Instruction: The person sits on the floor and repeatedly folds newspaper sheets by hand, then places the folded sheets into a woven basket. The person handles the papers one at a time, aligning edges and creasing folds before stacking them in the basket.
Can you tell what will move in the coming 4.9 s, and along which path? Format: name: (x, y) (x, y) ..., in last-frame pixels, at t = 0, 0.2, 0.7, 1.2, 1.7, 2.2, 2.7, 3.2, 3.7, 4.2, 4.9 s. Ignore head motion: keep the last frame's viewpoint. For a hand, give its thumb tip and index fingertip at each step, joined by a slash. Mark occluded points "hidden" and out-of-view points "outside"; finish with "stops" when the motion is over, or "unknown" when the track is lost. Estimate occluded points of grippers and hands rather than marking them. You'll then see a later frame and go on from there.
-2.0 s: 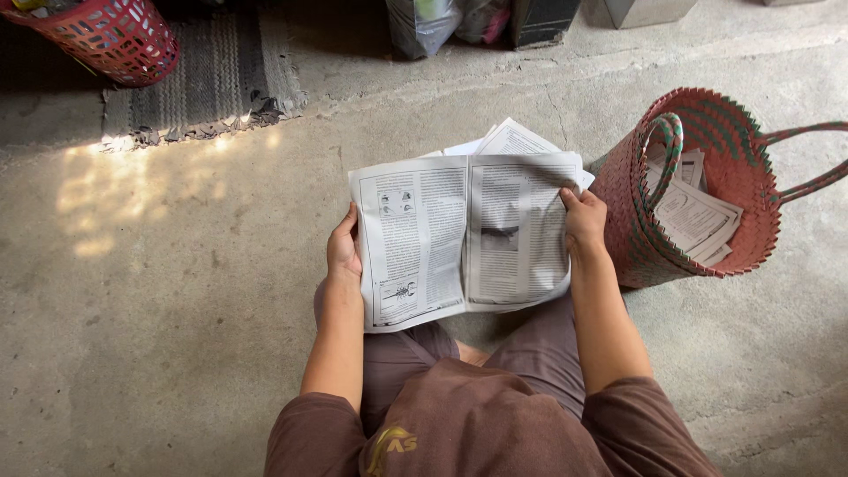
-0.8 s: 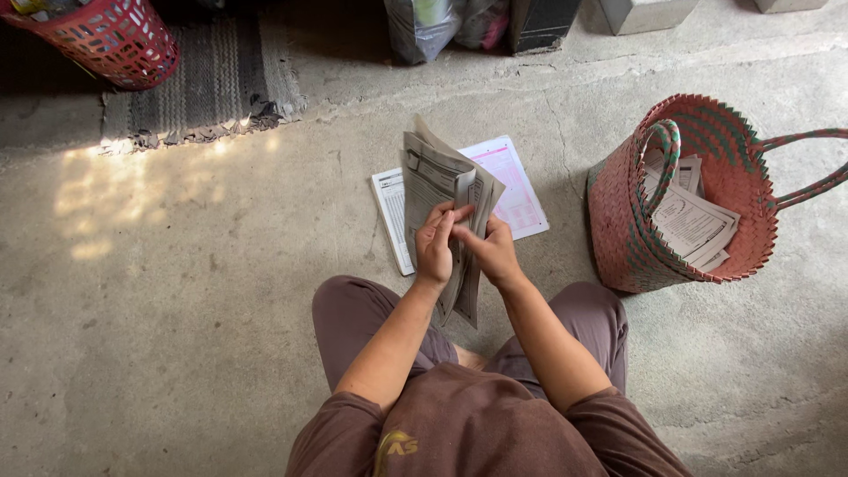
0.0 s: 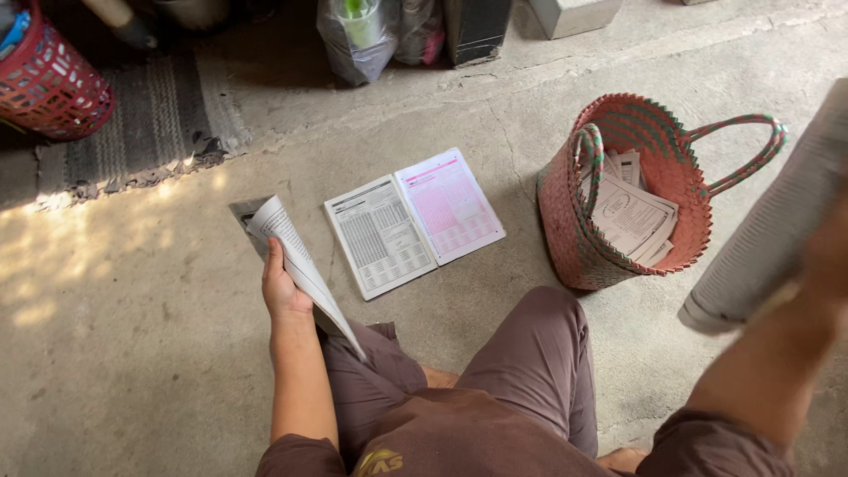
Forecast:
printed newsprint booklet: (298, 272) (319, 248) (395, 240) (423, 242) (409, 238) (408, 235) (375, 238) (341, 226) (345, 247) (394, 220) (322, 231)
bunch of loose newsprint sheets: (678, 178) (730, 165) (647, 220) stops
bunch of loose newsprint sheets: hidden hidden hidden hidden hidden hidden (501, 225) (507, 226) (471, 225) (437, 230) (526, 209)
left hand: (269, 240)/(281, 227) (291, 240)/(299, 229) (383, 233)/(383, 232) (425, 238)/(428, 235) (418, 236)/(422, 233) (414, 233)/(419, 229) (315, 235)/(329, 225) (274, 233)/(281, 224) (370, 222)/(368, 219) (417, 221)/(421, 215) (232, 233)/(242, 221)

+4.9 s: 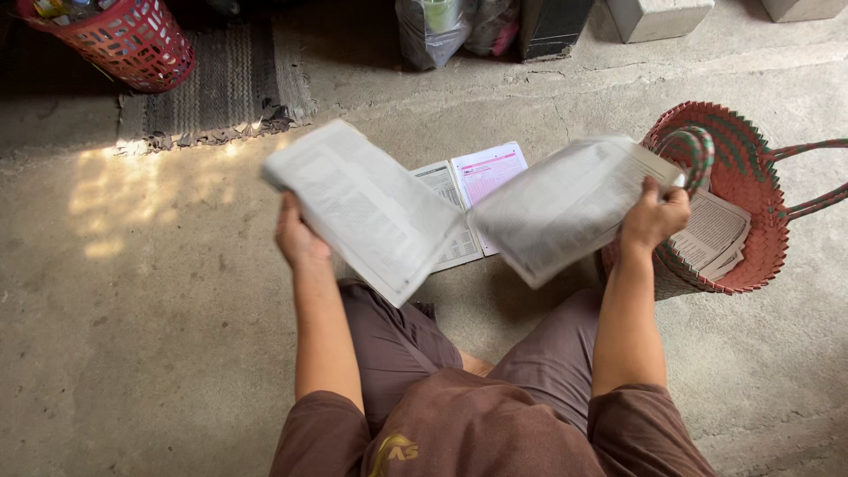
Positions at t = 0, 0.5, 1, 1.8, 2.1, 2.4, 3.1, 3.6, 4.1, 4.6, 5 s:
printed newsprint booklet: (364, 209) (398, 243) (449, 204) (379, 245) (368, 209) (359, 218) (433, 219) (352, 246) (423, 196) (442, 211) (445, 224)
bunch of loose newsprint sheets: (567, 209) (528, 221) (475, 230) (561, 238) (587, 210) (579, 209) (482, 239) (555, 234) (503, 221) (478, 230) (482, 224)
left hand: (283, 201)/(292, 192) (412, 202)/(410, 198) (461, 213)/(463, 209) (304, 209)/(321, 193) (292, 207)/(297, 194) (343, 198)/(345, 193) (458, 218)/(461, 214) (270, 230)/(283, 215) (415, 203)/(417, 203) (457, 217)/(461, 213) (436, 212)/(443, 212)
right hand: (651, 176)/(650, 185) (502, 183)/(492, 177) (472, 210)/(471, 199) (643, 193)/(650, 185) (660, 171)/(663, 157) (591, 187)/(580, 178) (465, 225)/(465, 215) (636, 192)/(626, 197) (497, 194)/(500, 172) (460, 230)/(469, 205) (499, 202)/(490, 209)

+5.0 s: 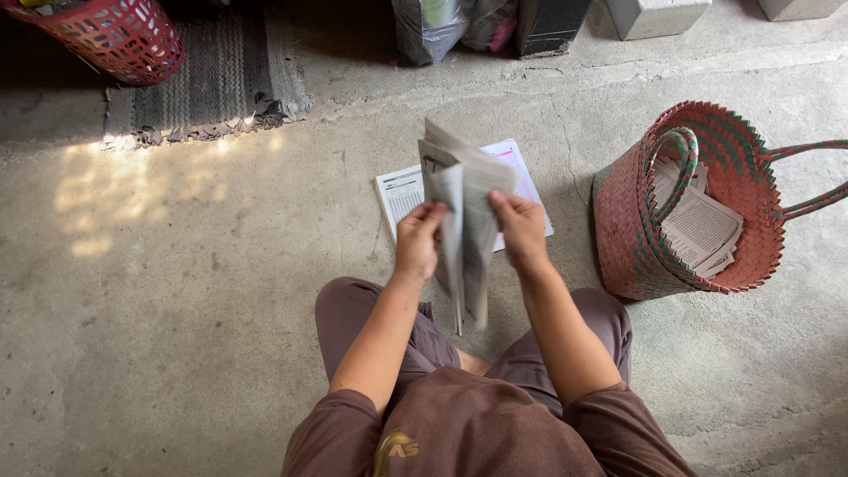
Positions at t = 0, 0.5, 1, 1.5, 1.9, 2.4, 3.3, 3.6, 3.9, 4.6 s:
printed newsprint booklet: (443, 219) (305, 229) (458, 216) (447, 204) (351, 211) (441, 196) (403, 222) (313, 218) (444, 203) (452, 204)
bunch of loose newsprint sheets: (480, 219) (588, 223) (477, 203) (480, 217) (547, 220) (479, 196) (511, 234) (571, 231) (485, 209) (481, 224)
left hand: (434, 207)/(441, 206) (297, 207)/(306, 201) (454, 209)/(456, 205) (455, 215)/(458, 211) (290, 218)/(303, 206) (436, 203)/(436, 205) (354, 208)/(361, 206) (302, 206)/(309, 199) (440, 199)/(442, 200) (458, 207)/(464, 201)
right hand: (497, 197)/(487, 204) (620, 188)/(636, 186) (463, 215)/(468, 199) (474, 214)/(474, 208) (621, 194)/(614, 197) (501, 197)/(495, 181) (566, 197)/(556, 205) (614, 198)/(629, 185) (487, 195)/(481, 184) (465, 217)/(470, 195)

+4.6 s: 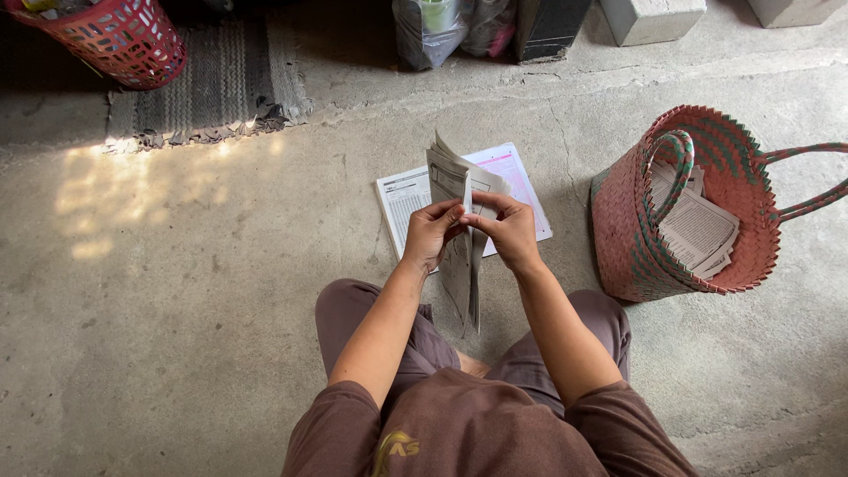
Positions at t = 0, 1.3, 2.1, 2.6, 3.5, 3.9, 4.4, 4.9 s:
printed newsprint booklet: (450, 205) (452, 232) (439, 245) (372, 239) (397, 204) (472, 211) (489, 200) (481, 215)
bunch of loose newsprint sheets: (480, 225) (477, 218) (482, 232) (544, 241) (497, 225) (488, 204) (516, 209) (503, 217)
left hand: (457, 209)/(462, 203) (449, 207)/(449, 207) (418, 210)/(424, 209) (295, 213)/(307, 207) (380, 191)/(382, 181) (494, 221)/(486, 186) (508, 254)/(502, 207) (489, 236)/(485, 218)
right hand: (464, 219)/(469, 196) (481, 204)/(475, 191) (511, 206)/(501, 209) (628, 202)/(617, 209) (539, 172)/(547, 189) (499, 198)/(493, 191) (506, 243)/(513, 214) (504, 221)/(506, 221)

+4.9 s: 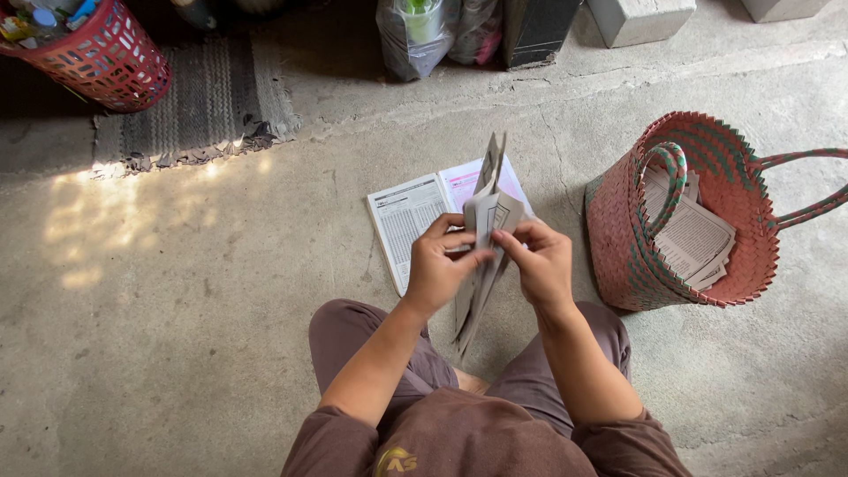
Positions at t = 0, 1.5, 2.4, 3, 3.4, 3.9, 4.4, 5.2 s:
printed newsprint booklet: (477, 232) (456, 211) (428, 238) (400, 234) (434, 219) (447, 227) (329, 245) (442, 217)
bunch of loose newsprint sheets: (500, 232) (483, 250) (487, 233) (536, 249) (476, 238) (482, 239) (574, 247) (476, 239)
left hand: (486, 253)/(481, 235) (458, 211)/(455, 203) (405, 213)/(409, 211) (420, 211)/(419, 211) (457, 228)/(461, 221) (453, 232)/(457, 226) (318, 218)/(324, 210) (456, 227)/(459, 222)
right hand: (501, 236)/(503, 236) (470, 217)/(471, 201) (525, 204)/(517, 210) (523, 202)/(527, 183) (461, 239)/(468, 214) (484, 221)/(478, 221) (606, 207)/(599, 218) (462, 238)/(467, 229)

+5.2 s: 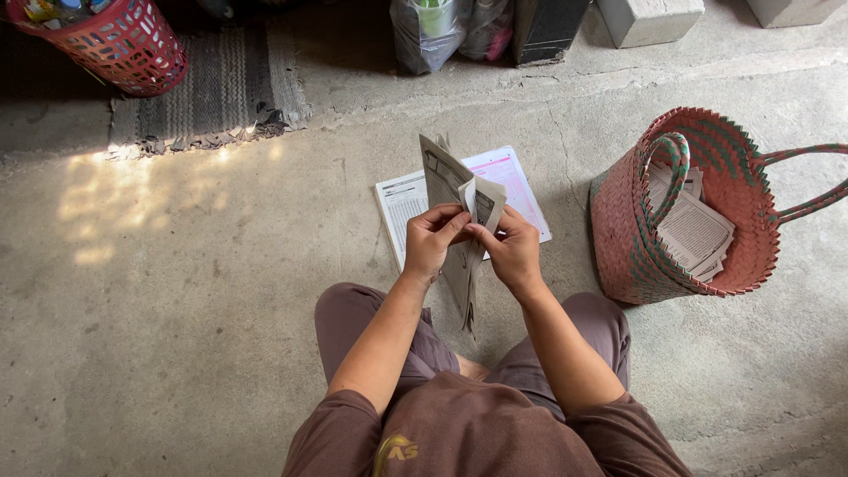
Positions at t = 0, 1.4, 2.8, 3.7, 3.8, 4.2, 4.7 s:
printed newsprint booklet: (449, 205) (450, 202) (349, 225) (479, 218) stops
bunch of loose newsprint sheets: (482, 228) (480, 221) (592, 233) (497, 217) stops
left hand: (463, 216)/(466, 212) (469, 212)/(469, 207) (327, 200)/(320, 200) (490, 227)/(485, 196) (489, 227)/(485, 198) stops
right hand: (469, 227)/(473, 219) (481, 215)/(479, 205) (603, 199)/(598, 203) (490, 213)/(490, 199) stops

